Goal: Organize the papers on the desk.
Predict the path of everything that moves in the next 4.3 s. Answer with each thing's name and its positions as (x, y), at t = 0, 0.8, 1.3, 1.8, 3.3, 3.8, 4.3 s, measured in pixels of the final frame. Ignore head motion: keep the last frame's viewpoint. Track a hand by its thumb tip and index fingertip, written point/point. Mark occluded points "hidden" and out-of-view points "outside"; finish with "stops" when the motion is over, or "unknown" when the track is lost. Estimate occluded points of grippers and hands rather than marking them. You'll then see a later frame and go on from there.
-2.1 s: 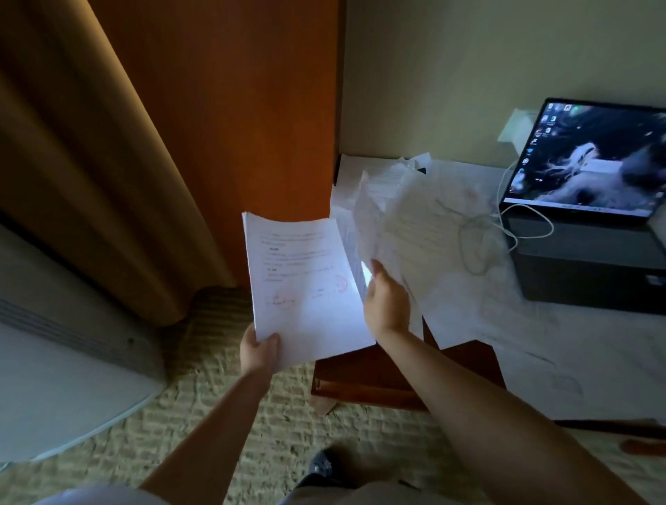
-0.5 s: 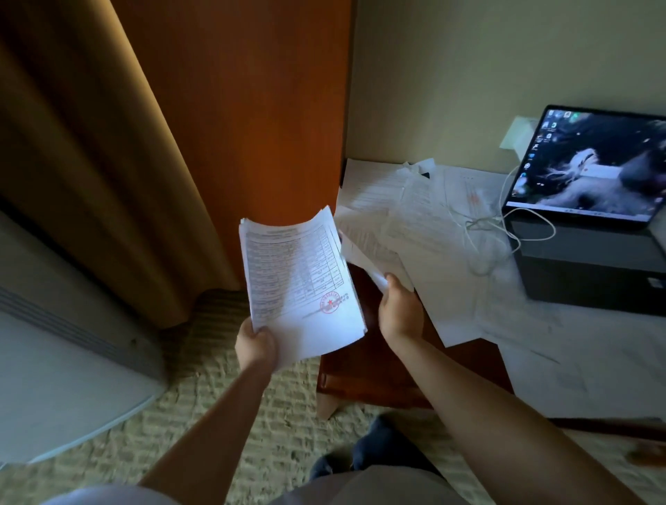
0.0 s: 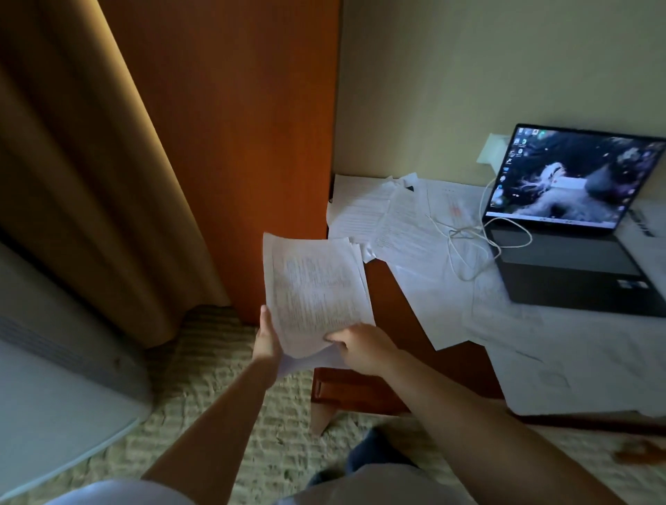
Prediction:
stack of white papers: (315, 310) (351, 293) (372, 334) (381, 342) (383, 344) (376, 263) (392, 257)
sheet with dense text: (315, 292) (351, 291) (356, 315) (363, 339) hidden hidden hidden
blank white sheet: (437, 302) (446, 291) (411, 324) (423, 305) (388, 342) (377, 264) (394, 257)
left hand: (280, 302)/(289, 315) (306, 338)/(317, 326) (349, 360)/(348, 351) (353, 363)/(353, 361) (351, 393)/(348, 365) (353, 343)/(351, 326) (374, 264)/(349, 252)
right hand: (338, 339)/(322, 333) (444, 327)/(440, 321) (386, 363)/(374, 353) (470, 331)/(458, 325) (406, 358)/(399, 338) (442, 298)/(442, 287) (435, 251)/(447, 224)

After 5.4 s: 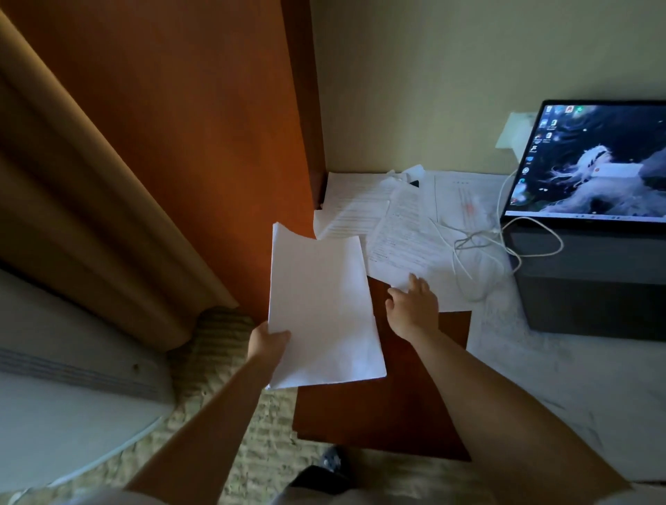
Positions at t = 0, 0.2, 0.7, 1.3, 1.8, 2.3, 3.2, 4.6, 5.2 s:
stack of white papers: (323, 309) (321, 305) (331, 333) (335, 320) (340, 314) (337, 313) (334, 321) (334, 308) (332, 319)
blank white sheet: (323, 309) (321, 305) (326, 360) hidden hidden hidden hidden hidden hidden
printed sheet with torn edge: (406, 237) (406, 237) (352, 275) (341, 303) (336, 308) (334, 308) (315, 315) hidden hidden
blank white sheet: (453, 292) (453, 292) (453, 292) (453, 292) (453, 292) (453, 292) (386, 248) (325, 280) (335, 289)
text document with paper clip: (356, 205) (356, 205) (356, 205) (356, 205) (356, 205) (356, 205) (356, 205) (356, 205) (410, 204)
left hand: (285, 337)/(285, 328) (287, 334)/(285, 326) (304, 332)/(305, 332) (293, 318)/(311, 323) (309, 324)/(317, 331) (304, 341)/(305, 322) (312, 336)/(306, 322) (307, 307)/(303, 303) (300, 318)/(298, 305)
right hand: (388, 296)/(390, 284) (386, 294)/(395, 276) (359, 333)/(333, 303) (382, 398)/(364, 378) (369, 363)/(356, 351) (376, 339)/(374, 341) (358, 314)/(346, 302) (396, 267)/(409, 264) (428, 251)/(432, 251)

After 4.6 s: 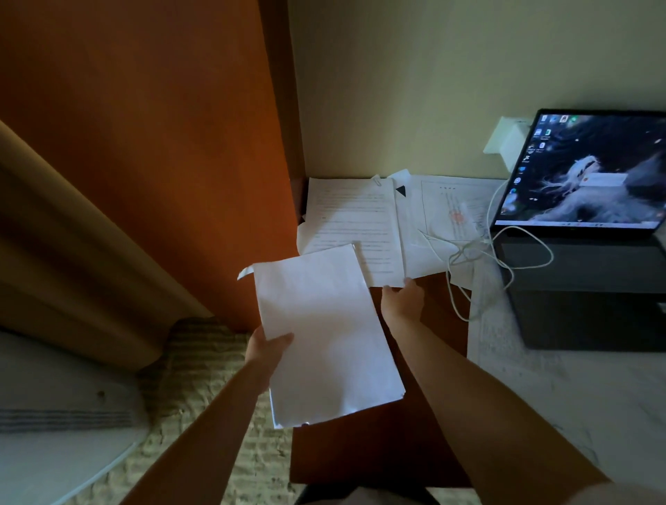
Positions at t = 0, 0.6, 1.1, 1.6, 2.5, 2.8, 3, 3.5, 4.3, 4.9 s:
stack of white papers: (325, 335) (323, 348) (320, 372) (351, 359) (355, 347) (361, 337) (364, 301) (365, 282) (347, 285) (358, 399)
blank white sheet: (325, 335) (333, 348) (329, 401) (361, 396) hidden hidden hidden hidden hidden hidden
text document with paper clip: (356, 227) (397, 224) (403, 241) (420, 209) (351, 335) (357, 324) (359, 286) (355, 260) (341, 271) (358, 383)
left hand: (295, 337)/(290, 331) (289, 350)/(285, 334) (278, 362)/(280, 344) (314, 351)/(315, 332) (327, 339)/(319, 332) (323, 330)/(323, 308) (325, 303)/(316, 276) (335, 273)/(317, 258) (327, 303)/(315, 301) (290, 379)/(307, 365)
right hand: (389, 287)/(401, 281) (422, 270)/(426, 268) (444, 295)/(441, 290) (478, 269)/(483, 261) (415, 389)/(422, 390) (392, 319)/(424, 299) (405, 288)/(416, 277) (423, 266)/(433, 250) (405, 298)/(412, 273) (407, 381)/(401, 357)

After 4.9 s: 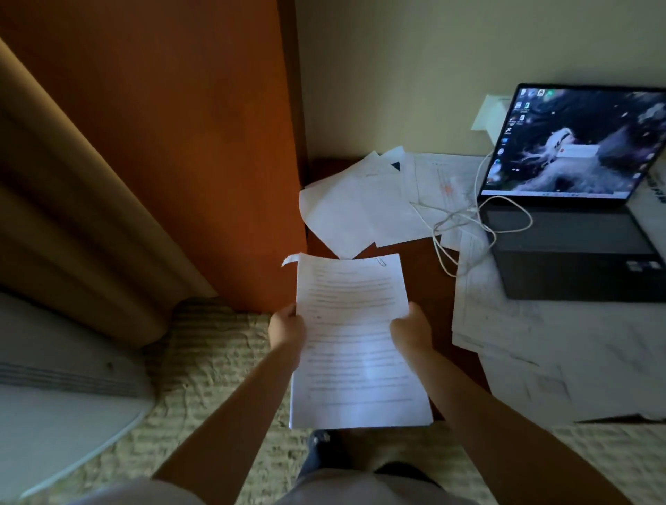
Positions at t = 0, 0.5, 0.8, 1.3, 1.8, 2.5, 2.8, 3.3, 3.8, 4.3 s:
stack of white papers: (356, 340) (354, 328) (289, 294) (277, 284) (307, 296) (343, 339) (341, 338) (339, 340) (333, 329) (295, 294)
text document with paper clip: (356, 340) (354, 328) (289, 294) (277, 284) (307, 296) hidden hidden hidden hidden hidden
sheet with two black round stamps: (343, 208) (343, 208) (343, 208) (318, 180) (381, 177) (355, 362) (368, 372) (359, 370) (342, 340) (286, 267)
left hand: (295, 324)/(311, 310) (312, 329)/(317, 311) (243, 308)/(245, 285) (232, 294)/(235, 273) (266, 301)/(264, 276) (306, 334)/(311, 329) (300, 344)/(307, 330) (310, 327)/(305, 325) (300, 322)/(290, 312) (262, 286)/(254, 279)
right hand: (400, 325)/(395, 307) (394, 317)/(381, 295) (358, 265)/(361, 259) (341, 244)/(335, 234) (395, 233)/(402, 227) (384, 374)/(373, 373) (396, 373)/(381, 376) (381, 371)/(381, 376) (378, 309)/(383, 299) (344, 248)/(351, 233)

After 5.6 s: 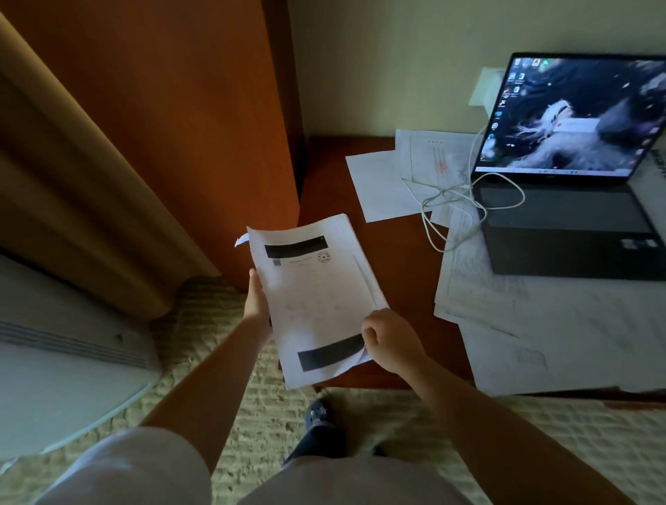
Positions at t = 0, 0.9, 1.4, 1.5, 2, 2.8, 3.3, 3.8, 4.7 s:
stack of white papers: (321, 300) (336, 234) (328, 254) (329, 255) (332, 267) (337, 291) (340, 290) (340, 295) (343, 308)
sheet with two black bars: (314, 302) (337, 229) (332, 246) (333, 248) (335, 264) (339, 292) (340, 290) (340, 296) (343, 305)
left hand: (262, 264)/(292, 277) (311, 240)/(292, 225) (304, 233)/(290, 222) (306, 236)/(291, 225) (304, 267)/(296, 267) (287, 284)/(285, 277) (296, 294)/(295, 277) (298, 294)/(292, 279) (298, 268)/(290, 257)
right hand: (364, 321)/(366, 337) (395, 239)/(409, 209) (380, 218)/(407, 195) (380, 221)/(414, 197) (381, 273)/(396, 252) (388, 290)/(397, 270) (380, 299)/(397, 271) (369, 303)/(388, 276) (379, 267)/(391, 250)

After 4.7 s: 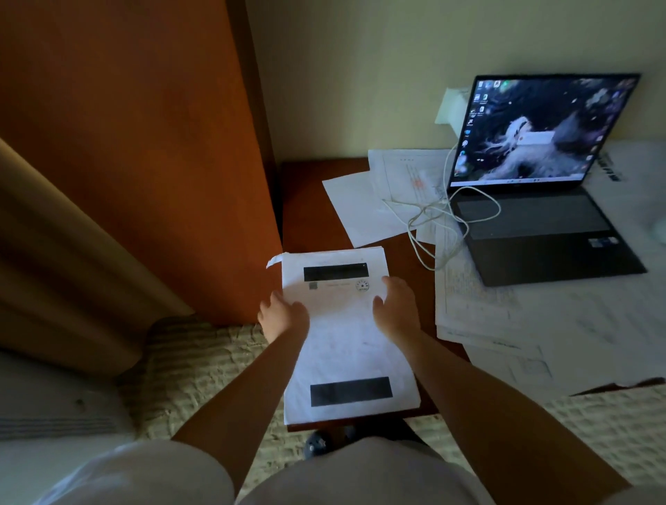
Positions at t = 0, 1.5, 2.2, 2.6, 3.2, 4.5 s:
sheet with grey stripe and two red stamps: (361, 208) (315, 197) (314, 229) (328, 265) (353, 261) (384, 356)
sheet with faint printed form: (473, 302) (473, 302) (473, 302) (473, 302) (473, 302) (472, 338)
left hand: (291, 305)/(279, 294) (306, 245)/(321, 249) (252, 245)/(294, 246) unknown
right hand: (376, 294)/(384, 274) (347, 204)/(346, 206) (373, 257)/(357, 259) (387, 274)/(385, 277) (424, 319)/(454, 303) (494, 388)/(493, 368)

